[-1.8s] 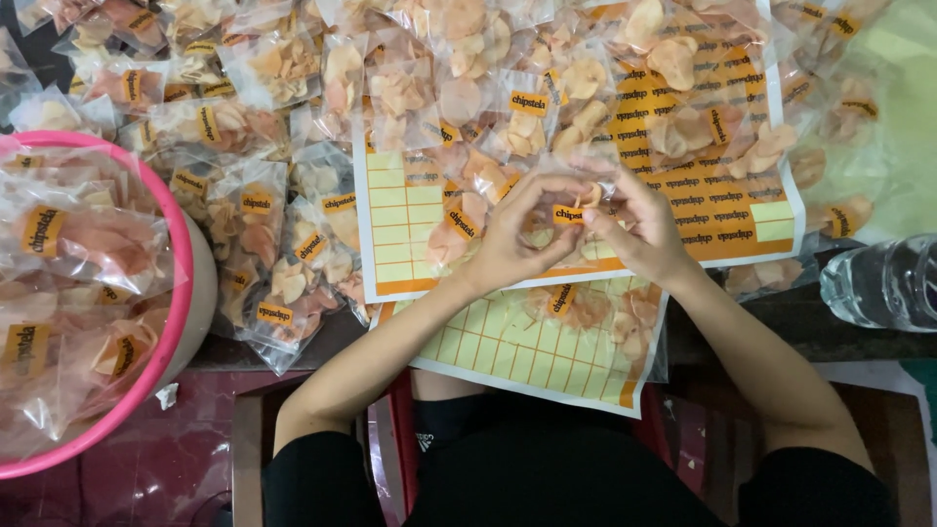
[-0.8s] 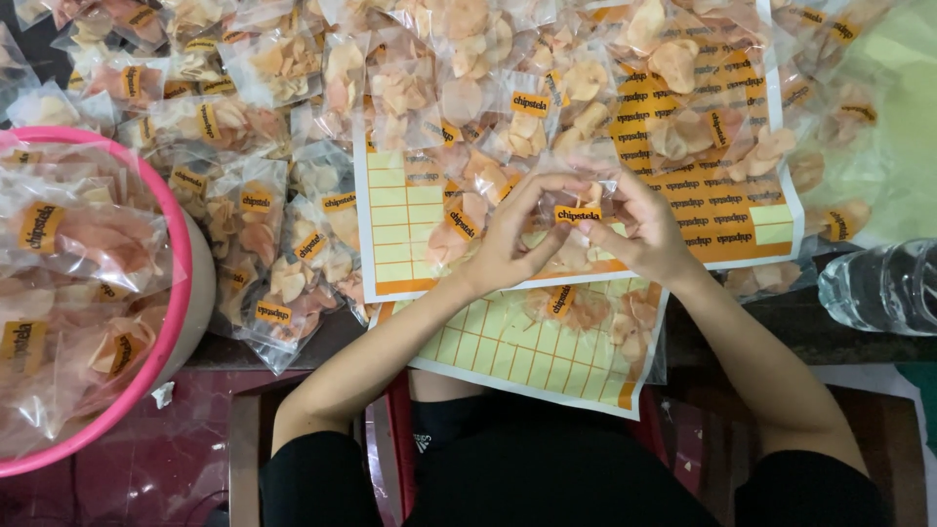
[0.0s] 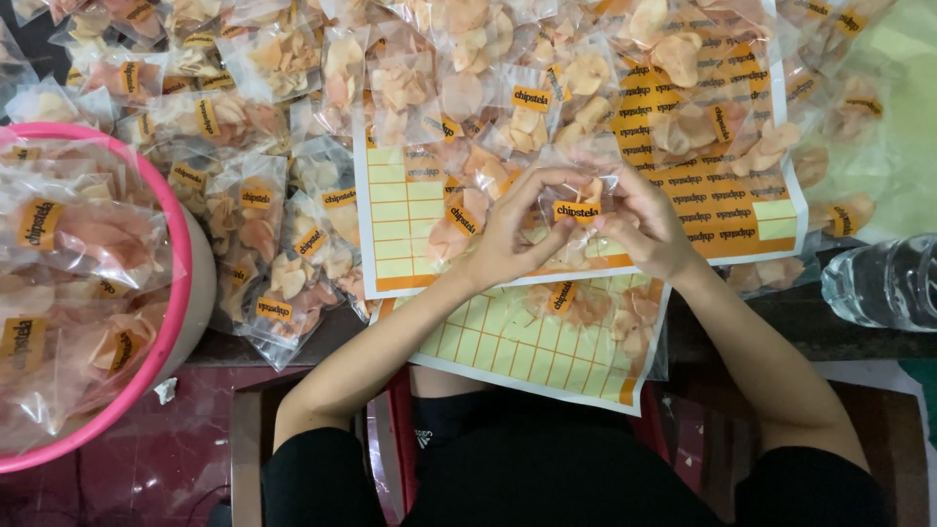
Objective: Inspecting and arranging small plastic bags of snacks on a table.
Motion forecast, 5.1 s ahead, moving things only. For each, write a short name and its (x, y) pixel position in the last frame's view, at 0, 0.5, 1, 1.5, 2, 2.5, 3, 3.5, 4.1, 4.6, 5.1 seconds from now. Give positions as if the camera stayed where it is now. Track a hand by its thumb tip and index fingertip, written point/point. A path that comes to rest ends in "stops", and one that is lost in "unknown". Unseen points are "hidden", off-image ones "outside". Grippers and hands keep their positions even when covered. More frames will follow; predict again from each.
clear snack bag with orange label: (578, 208) (576, 208) (574, 208) (575, 207) (573, 205) (571, 205) (574, 213) (561, 206) (569, 189) (553, 149) (654, 31)
left hand: (571, 221)/(586, 177) (585, 218)/(582, 180) (583, 207)/(586, 181) (579, 202)/(589, 185) (563, 191)/(587, 170) (549, 178)/(545, 134) (575, 197)/(572, 185) (543, 183)/(537, 176) (568, 191)/(534, 140) (547, 169)/(514, 126) (533, 163)/(508, 102)
right hand: (606, 225)/(587, 170) (596, 210)/(575, 166) (600, 196)/(572, 157) (589, 205)/(577, 195) (593, 211)/(574, 179) (581, 207)/(567, 162) (590, 196)/(580, 190) (567, 227)/(558, 182) (576, 208)/(563, 179) (577, 200)/(570, 202) (628, 160)/(607, 106)

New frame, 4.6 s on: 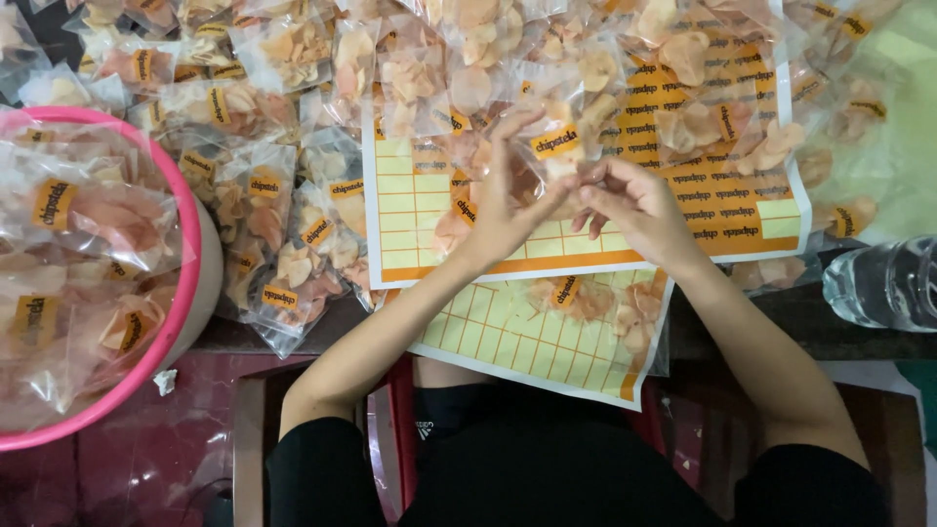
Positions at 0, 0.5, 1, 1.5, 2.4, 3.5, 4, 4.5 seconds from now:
clear snack bag with orange label: (559, 143) (662, 28) (744, 48) stops
clear bag of round chips: (593, 117) (593, 117) (593, 117) (593, 117) (593, 117) (535, 142) (555, 158) (555, 158)
left hand: (554, 160)/(523, 116) (540, 153)/(518, 93) (595, 206)/(612, 141) (606, 227)/(630, 184) (611, 215)/(635, 208) (547, 159)/(548, 105) (585, 207)/(604, 187) (612, 233)/(614, 217)
right hand: (583, 192)/(576, 195) (635, 152)/(614, 100) (609, 165)/(576, 145) (691, 111)/(612, 95) (669, 120)/(688, 83) (594, 188)/(588, 165) (607, 193)/(595, 162) (644, 176)/(637, 168)

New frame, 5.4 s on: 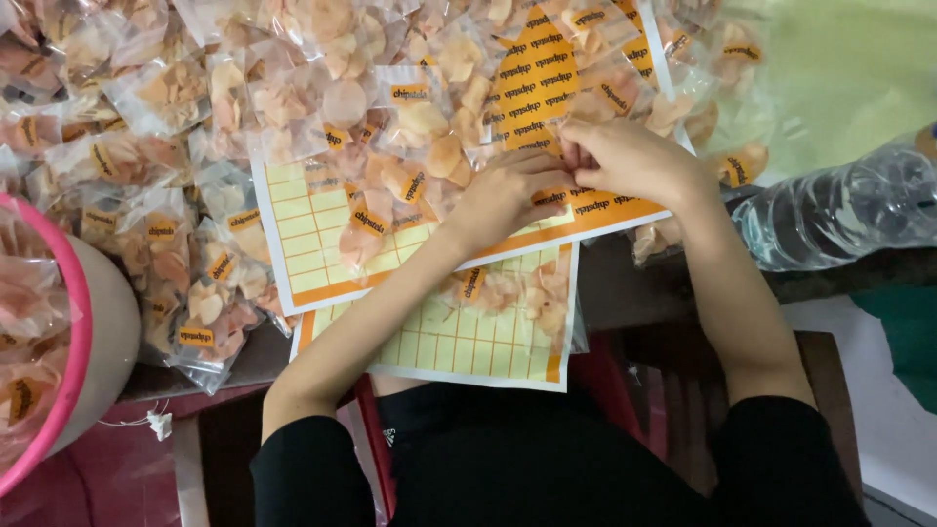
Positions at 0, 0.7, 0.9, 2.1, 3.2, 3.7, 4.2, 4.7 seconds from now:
orange chipstela sticker: hidden hidden hidden hidden (544, 174) (492, 183) (475, 172) (446, 170)
left hand: (566, 214)/(571, 185) (566, 220)/(562, 169) (571, 227)/(557, 162) (562, 207)/(551, 173) (559, 215)/(545, 151) (460, 118)/(466, 111) (444, 136)/(404, 90) (418, 139)/(381, 109)
right hand: (579, 180)/(571, 172) (582, 202)/(564, 152) (581, 202)/(568, 141) (569, 203)/(558, 150) (540, 180)/(533, 171) (519, 178)/(507, 173) (499, 197)/(486, 173) (507, 160)/(506, 129)

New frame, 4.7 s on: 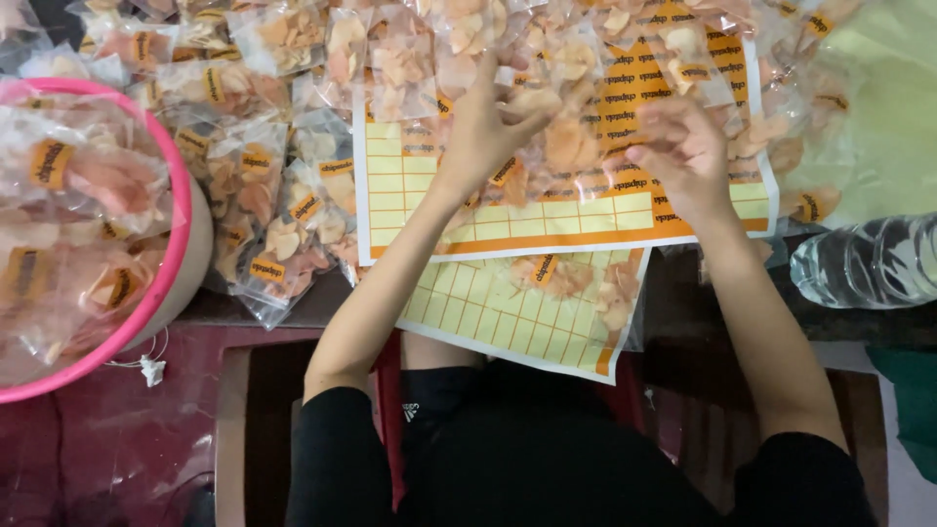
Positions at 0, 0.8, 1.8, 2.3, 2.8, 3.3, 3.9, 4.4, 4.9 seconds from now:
clear bag of round chips: (571, 146) (515, 126) (530, 127) (506, 112) (522, 142) (525, 149) (520, 150) (519, 159) (564, 280)
orange chipstela sticker: (566, 147) (527, 131) (520, 158) (536, 162) (549, 143) (542, 151) (528, 147) (525, 162) (567, 288)
left hand: (546, 113)/(523, 78) (516, 162)/(499, 145) (521, 139)/(525, 97) (499, 123)/(501, 84) (518, 160)/(519, 104) (522, 164)/(524, 115) (522, 165)/(520, 119) (533, 163)/(529, 114) (581, 304)/(592, 259)
right hand: (628, 147)/(638, 117) (529, 142)/(526, 142) (538, 146)/(538, 153) (548, 150)/(546, 160) (554, 143)/(547, 134) (547, 148)/(559, 143) (535, 145)/(538, 145) (533, 156)/(536, 147) (573, 284)/(580, 270)

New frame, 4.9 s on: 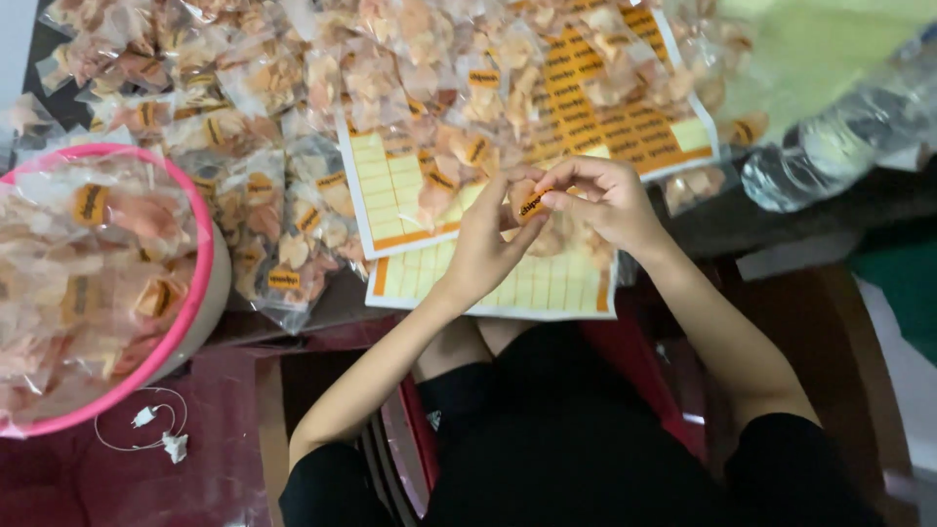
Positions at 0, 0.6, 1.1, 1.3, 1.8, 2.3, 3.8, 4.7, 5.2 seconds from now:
clear bag of round chips: (530, 205) (601, 316) (610, 221) (587, 158) (523, 90) (556, 144) (652, 277) (502, 94) (493, 104)
orange chipstela sticker: (531, 203) (607, 311) (612, 216) (593, 156) (531, 86) (560, 148) (660, 270) (510, 112) (503, 92)
left hand: (546, 213)/(543, 168) (620, 321)/(625, 277) (621, 227)/(618, 171) (603, 166)/(596, 99) (542, 102)/(527, 41) (578, 155)/(557, 95) (688, 292)/(674, 233) (532, 106)/(502, 39) (517, 115)/(488, 61)
right hand: (536, 200)/(538, 188) (609, 304)/(609, 288) (618, 214)/(616, 186) (598, 152)/(599, 143) (541, 76)/(541, 73) (568, 143)/(570, 131) (674, 262)/(675, 250) (519, 109)/(517, 104) (513, 83)/(515, 80)

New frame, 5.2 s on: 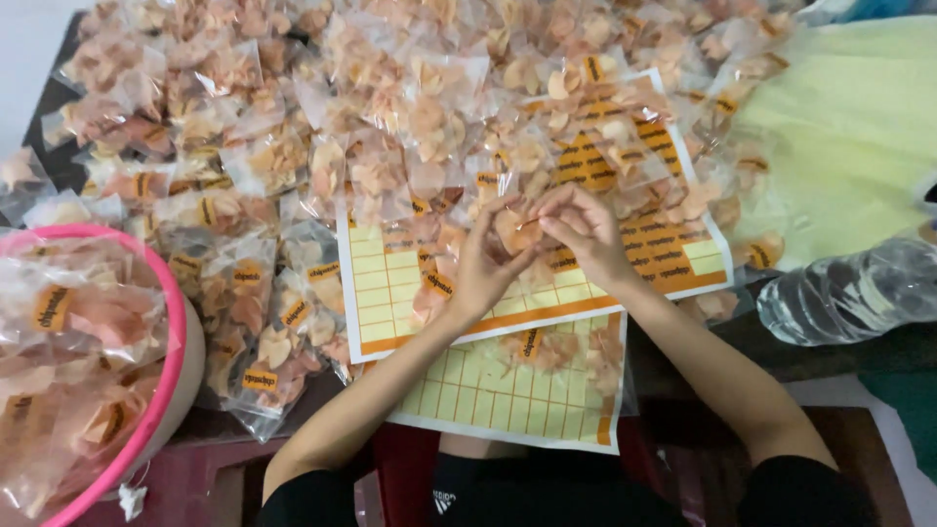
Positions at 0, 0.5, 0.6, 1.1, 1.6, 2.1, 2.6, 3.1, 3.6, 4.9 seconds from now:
orange chipstela sticker: (529, 224) (524, 228) (520, 232) (522, 234) (518, 240) stops
left hand: (541, 249)/(517, 192) (540, 247)/(520, 191) (542, 246)/(517, 191) (540, 247)/(516, 193) (538, 246)/(513, 194) (538, 246)/(512, 194) (538, 248)/(510, 195) (520, 237)/(510, 192) (509, 235)/(509, 195) (525, 243)/(502, 197)
right hand: (540, 217)/(543, 213) (535, 224)/(539, 219) (532, 228)/(534, 224) (530, 230)/(534, 227) (527, 236)/(530, 231) (528, 237)/(531, 233) (528, 238)/(530, 233) (530, 239)/(531, 235) (528, 240)/(529, 236) (524, 235)/(524, 229)

